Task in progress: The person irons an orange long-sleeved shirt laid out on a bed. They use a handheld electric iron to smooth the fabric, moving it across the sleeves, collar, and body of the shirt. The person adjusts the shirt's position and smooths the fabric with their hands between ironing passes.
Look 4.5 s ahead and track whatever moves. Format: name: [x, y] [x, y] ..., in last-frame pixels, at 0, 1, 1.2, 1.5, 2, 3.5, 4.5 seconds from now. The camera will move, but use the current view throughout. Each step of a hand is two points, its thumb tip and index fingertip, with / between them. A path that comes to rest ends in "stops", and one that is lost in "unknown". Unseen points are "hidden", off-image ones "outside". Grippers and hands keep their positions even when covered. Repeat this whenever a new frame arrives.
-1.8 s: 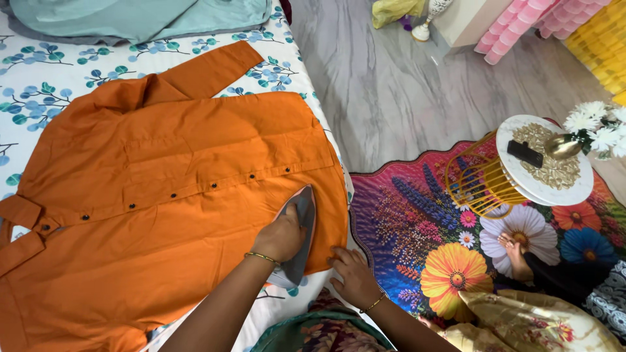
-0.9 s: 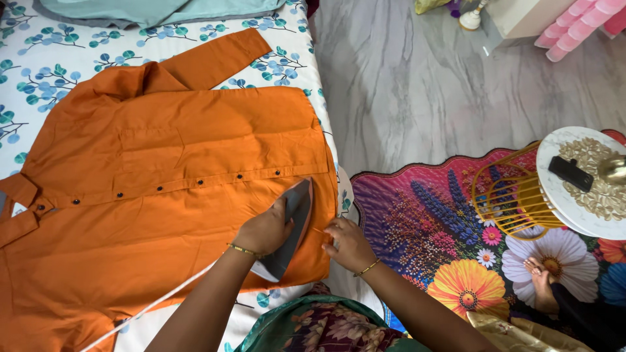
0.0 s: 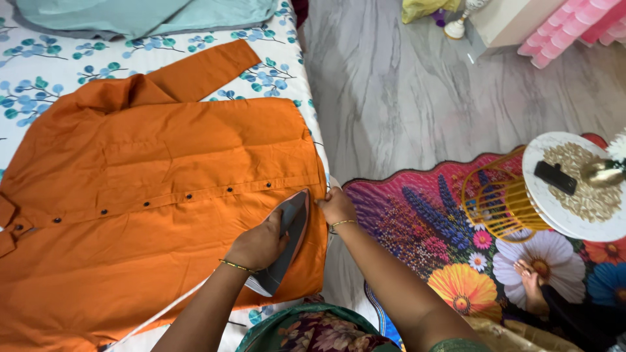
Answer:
grey and pink electric iron: [281, 241] [284, 242] [287, 243] [285, 244] [286, 250] [284, 250] [237, 244]
left hand: [287, 235]/[276, 212] [290, 237]/[278, 214] [292, 241]/[276, 216] [297, 240]/[276, 218] [299, 245]/[273, 223] [254, 261]/[249, 248] [179, 327]/[180, 329]
right hand: [317, 201]/[328, 200] [321, 217]/[331, 211] [321, 234]/[331, 224] [321, 243]/[329, 233] [324, 259]/[322, 244] [277, 255]/[273, 211] [243, 242]/[224, 213]

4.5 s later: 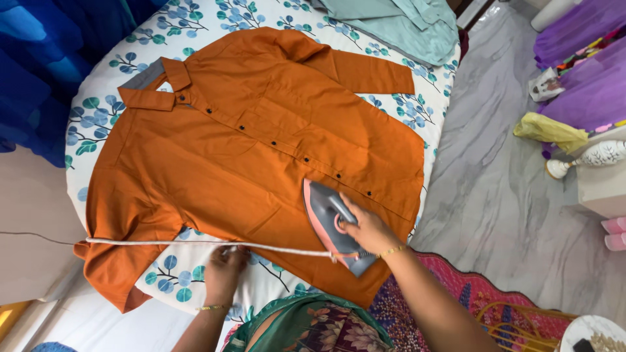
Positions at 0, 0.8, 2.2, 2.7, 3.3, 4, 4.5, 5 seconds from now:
grey and pink electric iron: [335, 224] [304, 222] [329, 221] [338, 232] [341, 231] [372, 170] [383, 175] [390, 169]
left hand: [239, 248]/[233, 250] [200, 234]/[181, 231] [244, 245]/[222, 236] [258, 264]/[237, 252] [318, 265]/[299, 244] [319, 259]/[298, 235] [336, 228]/[302, 220] [340, 231]/[308, 222]
right hand: [344, 226]/[342, 193] [316, 224]/[311, 193] [343, 252]/[348, 218] [363, 240]/[357, 215] [363, 240]/[362, 220] [392, 175]/[397, 157] [400, 177]/[400, 159] [408, 172]/[408, 151]

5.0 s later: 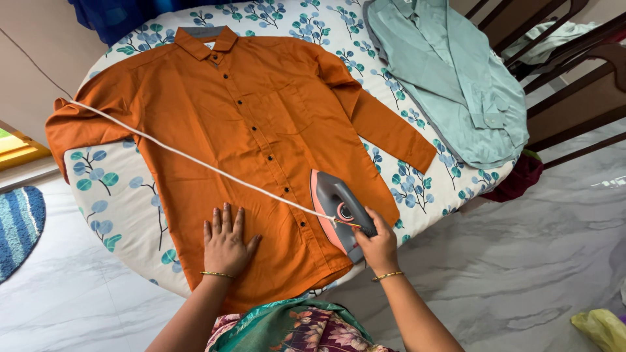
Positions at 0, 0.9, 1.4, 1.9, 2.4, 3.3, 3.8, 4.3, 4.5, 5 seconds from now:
grey and pink electric iron: [339, 211] [345, 199] [354, 193] [349, 184] [338, 182] [317, 179] [313, 174] [308, 164] [309, 160] [313, 147]
left hand: [259, 236]/[238, 207] [230, 225]/[203, 199] [224, 224]/[186, 208] [227, 228]/[190, 213] [224, 230]/[189, 214] [351, 185]/[339, 164] [344, 183]/[335, 161] [338, 172]/[329, 152] [337, 166]/[329, 146] [309, 210]/[295, 182]
right hand: [355, 226]/[366, 206] [361, 213]/[372, 194] [370, 205]/[378, 186] [365, 194]/[371, 177] [355, 192]/[360, 173] [331, 193]/[337, 171] [327, 192]/[333, 168] [319, 180]/[327, 156] [319, 174]/[328, 152] [323, 160]/[332, 138]

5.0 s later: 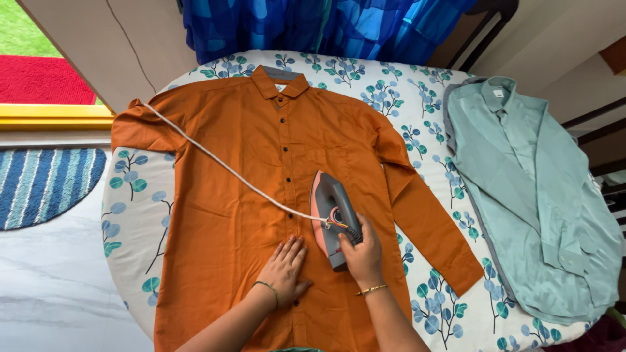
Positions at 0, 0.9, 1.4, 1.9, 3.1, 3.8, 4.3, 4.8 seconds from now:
grey and pink electric iron: [334, 217] [328, 178] [329, 173] [325, 166] [316, 144] [306, 133] [306, 141] [321, 161]
left hand: [311, 284]/[305, 246] [297, 255]/[290, 217] stops
right hand: [340, 234]/[357, 214] [336, 190]/[349, 173] [337, 183]/[348, 168] [334, 176]/[343, 160] [324, 152]/[335, 135] [313, 138]/[325, 121] [315, 149]/[326, 131] [330, 171]/[340, 153]

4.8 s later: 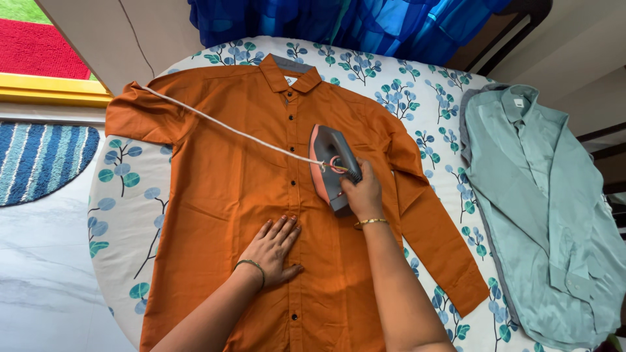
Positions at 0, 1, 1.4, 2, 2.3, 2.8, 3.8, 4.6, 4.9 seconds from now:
grey and pink electric iron: [333, 166] [361, 190] [368, 190] [370, 205] [369, 216] [363, 246] [391, 277] [402, 333] [394, 343]
left hand: [303, 267]/[297, 225] [303, 268]/[296, 224] [303, 268]/[297, 225] [302, 266]/[297, 224] [302, 267]/[296, 223] [300, 266]/[295, 224] [299, 289]/[287, 247] [296, 348]/[289, 295] outside/[280, 317]
right hand: [342, 178]/[354, 159] [369, 204]/[384, 188] [375, 200]/[391, 186] [379, 220]/[397, 203] [377, 233]/[394, 215] [374, 267]/[391, 247] [400, 298]/[420, 280] outside/[433, 340] outside/[426, 351]

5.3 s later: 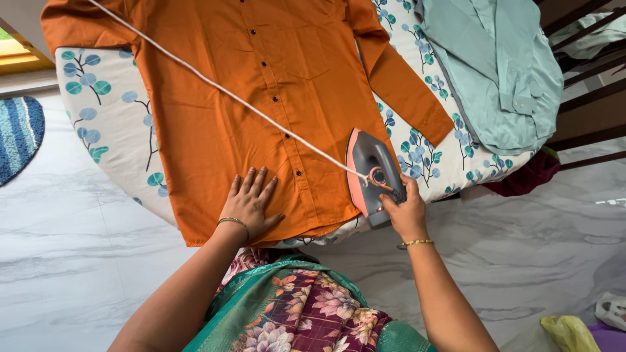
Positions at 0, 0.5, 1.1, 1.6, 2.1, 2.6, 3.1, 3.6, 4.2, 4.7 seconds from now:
grey and pink electric iron: [373, 176] [366, 177] [354, 170] [342, 164] [338, 174] [340, 163] [346, 165] [338, 171] [320, 152] [199, 131]
left hand: [282, 215]/[274, 177] [281, 216]/[274, 178] [281, 222]/[273, 185] [282, 223]/[273, 187] [282, 222]/[274, 187] [282, 221]/[274, 187] [281, 208]/[273, 180] [352, 154]/[336, 150] [317, 156]/[301, 146] [198, 156]/[192, 139]
right hand: [382, 195]/[398, 176] [377, 197]/[394, 176] [371, 187]/[381, 164] [359, 180]/[368, 158] [355, 190]/[364, 166] [356, 178]/[366, 154] [360, 181]/[371, 158] [341, 195]/[353, 162] [329, 187]/[315, 151] [226, 207]/[211, 154]

